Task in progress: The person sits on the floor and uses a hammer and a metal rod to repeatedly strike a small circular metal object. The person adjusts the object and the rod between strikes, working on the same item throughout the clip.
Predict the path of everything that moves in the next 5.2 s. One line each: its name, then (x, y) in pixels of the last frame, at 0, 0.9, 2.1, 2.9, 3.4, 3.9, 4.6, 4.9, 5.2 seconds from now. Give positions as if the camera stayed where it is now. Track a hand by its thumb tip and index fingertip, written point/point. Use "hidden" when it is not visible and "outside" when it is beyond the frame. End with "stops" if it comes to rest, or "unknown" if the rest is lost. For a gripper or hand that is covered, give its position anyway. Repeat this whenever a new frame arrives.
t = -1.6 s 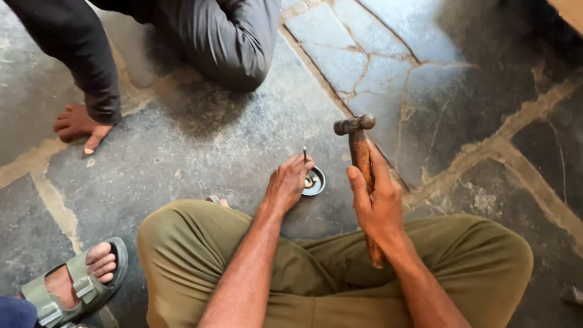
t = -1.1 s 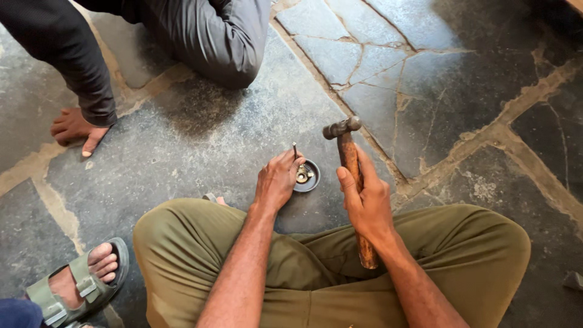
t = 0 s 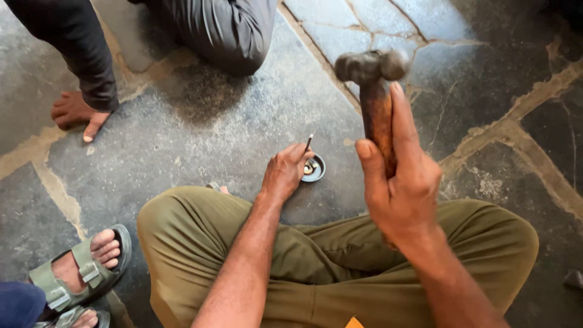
ball-peen hammer with wooden handle: (380, 132) (345, 170) (354, 168) (352, 171) (357, 175) (343, 181) (332, 185) (363, 182) (357, 180)
thin metal rod: (306, 150) (305, 150) (301, 155) (296, 150) (292, 150) (297, 159) (295, 160) (289, 148) (285, 154)
left hand: (311, 153)/(307, 151) (305, 152)/(304, 153) (306, 157)/(304, 153) (301, 153)/(299, 151) (298, 153)/(298, 150) (301, 160)/(301, 155) (300, 157)/(293, 159) (294, 150)/(296, 144) (290, 156)/(290, 151)
right hand: (367, 147)/(401, 103) (330, 172)/(343, 131) (339, 168)/(358, 131) (340, 170)/(357, 135) (345, 168)/(362, 134) (329, 183)/(346, 146) (321, 187)/(337, 149) (351, 172)/(374, 140) (348, 174)/(368, 140)

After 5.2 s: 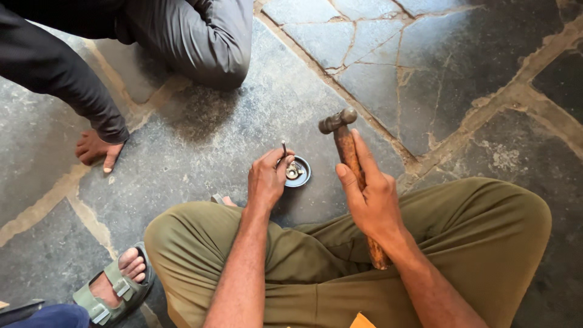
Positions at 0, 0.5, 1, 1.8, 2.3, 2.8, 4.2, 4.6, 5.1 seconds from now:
ball-peen hammer with wooden handle: (352, 171) (342, 179) (331, 177) (351, 172) (351, 173) (352, 171) (336, 183) (333, 182) (362, 178)
thin metal rod: (285, 155) (290, 158) (293, 156) (284, 145) (280, 160) (284, 158) (297, 153) (296, 154) (289, 154)
left hand: (290, 157)/(290, 152) (296, 159)/(294, 155) (296, 158)/(296, 154) (286, 149)/(286, 145) (289, 159)/(287, 155) (298, 158)/(298, 153) (303, 154)/(303, 151) (299, 154)/(300, 151) (295, 155)/(293, 151)
right hand: (341, 167)/(357, 130) (326, 176)/(342, 136) (316, 171)/(325, 130) (334, 166)/(349, 129) (338, 167)/(351, 131) (339, 166)/(352, 133) (317, 171)/(319, 127) (315, 178)/(316, 139) (345, 166)/(363, 129)

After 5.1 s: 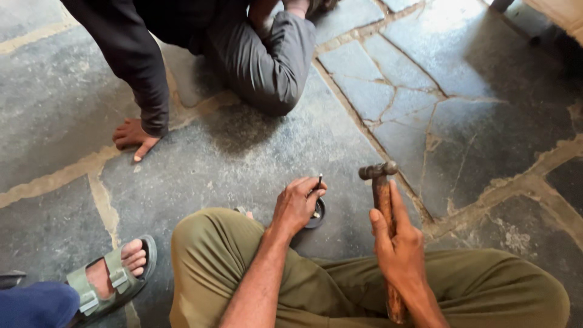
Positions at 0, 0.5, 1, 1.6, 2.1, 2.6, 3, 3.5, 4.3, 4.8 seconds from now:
ball-peen hammer with wooden handle: (386, 226) (380, 227) (377, 228) (363, 226) (403, 219) (382, 228) (379, 230) (361, 232) (387, 231) (367, 212)
thin metal rod: (318, 188) (310, 194) (312, 191) (319, 197) (319, 196) (315, 183) (313, 186) (316, 193) (306, 183) (314, 173)
left hand: (323, 190)/(321, 186) (313, 196)/(311, 190) (318, 193)/(314, 190) (321, 198)/(321, 193) (321, 197)/(321, 193) (318, 187)/(317, 183) (319, 189)/(317, 184) (327, 197)/(329, 191) (311, 178)/(311, 177) (314, 176)/(315, 172)
right hand: (373, 212)/(395, 182) (368, 216)/(388, 185) (365, 217)/(384, 185) (351, 222)/(367, 186) (372, 215)/(401, 178) (370, 217)/(391, 183) (366, 220)/(386, 185) (346, 224)/(360, 188) (376, 213)/(391, 185) (357, 188)/(372, 170)

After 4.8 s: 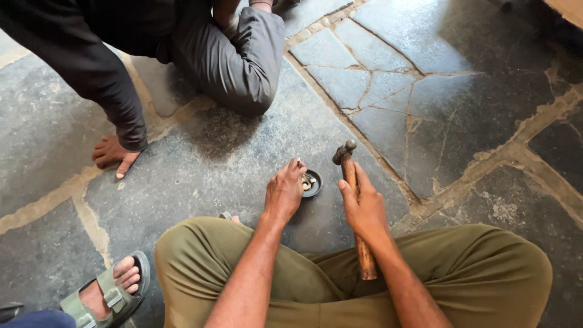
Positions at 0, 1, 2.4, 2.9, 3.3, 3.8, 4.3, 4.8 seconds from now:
ball-peen hammer with wooden handle: (354, 200) (346, 188) (353, 188) (351, 190) (356, 190) (373, 181) (355, 188) (391, 192)
thin metal rod: (300, 168) (298, 179) (300, 161) (311, 173) (309, 172) (309, 169) (314, 175) (317, 173)
left hand: (299, 171)/(300, 167) (305, 192)/(314, 178) (310, 166)/(307, 162) (315, 177)/(313, 172) (313, 177)/(311, 171) (315, 175)/(311, 169) (318, 178)/(315, 174) (320, 177)/(317, 173)
right hand: (342, 179)/(355, 158) (304, 195)/(315, 162) (343, 195)/(356, 169) (345, 207)/(357, 177) (356, 201)/(363, 177) (368, 172)/(367, 174) (348, 202)/(365, 161) (378, 204)/(409, 159)

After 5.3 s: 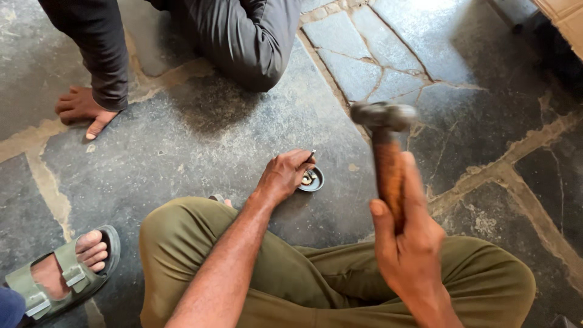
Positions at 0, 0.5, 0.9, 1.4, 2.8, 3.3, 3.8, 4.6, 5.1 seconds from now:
ball-peen hammer with wooden handle: (391, 182) (346, 202) (362, 194) (364, 180) (371, 182) (356, 190) (337, 185) (337, 190) (337, 190)
thin metal rod: (309, 159) (307, 163) (308, 158) (306, 160) (307, 161) (307, 161) (317, 169) (331, 180) (342, 173)
small round metal housing: (310, 179) (310, 179) (310, 179) (310, 179) (310, 179) (310, 179) (302, 177) (305, 194) (299, 186)
left hand: (311, 166)/(309, 161) (309, 166)/(312, 158) (310, 167)/(308, 161) (306, 166)/(306, 161) (309, 166)/(308, 163) (309, 164)/(307, 161) (304, 190)/(291, 152) (300, 198)/(311, 175) (304, 179)/(297, 145)
right hand: (377, 202)/(411, 160) (342, 216)/(353, 174) (353, 201)/(363, 183) (355, 191)/(374, 155) (359, 196)/(386, 160) (348, 188)/(352, 172) (327, 186)/(344, 156) (366, 163)/(350, 172) (351, 168)/(350, 167)

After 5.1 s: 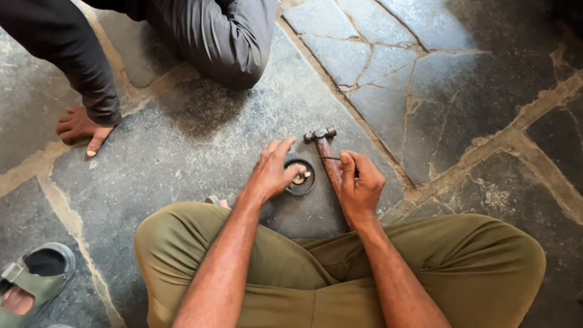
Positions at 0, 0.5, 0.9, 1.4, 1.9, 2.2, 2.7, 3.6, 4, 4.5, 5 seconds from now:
ball-peen hammer with wooden handle: (334, 179) (334, 179) (334, 179) (334, 179) (337, 176) (346, 167) (337, 173) (349, 190) (352, 167) (425, 153) (377, 179)
thin metal rod: (337, 159) (323, 166) (293, 148) (299, 150) (303, 150) (305, 152) (311, 154) (311, 154) stops
small round metal housing: (298, 177) (301, 180) (304, 176) (308, 177) (308, 184) stops
left hand: (303, 170)/(293, 136) (316, 168)/(319, 159) (299, 152)/(297, 147) (304, 155)/(299, 151) (308, 161)/(302, 153) (309, 163)/(303, 155) (313, 161)/(310, 156) (310, 162)/(309, 157) stops
right hand: (345, 153)/(346, 153) (327, 166)/(330, 158) (317, 181)/(321, 165) (320, 182)/(324, 170) (331, 190)/(347, 166) (343, 170)/(352, 152) (344, 189)/(356, 140) (357, 210)/(364, 164) (360, 189)/(381, 134) (406, 187)/(455, 138) (376, 191)/(399, 147)

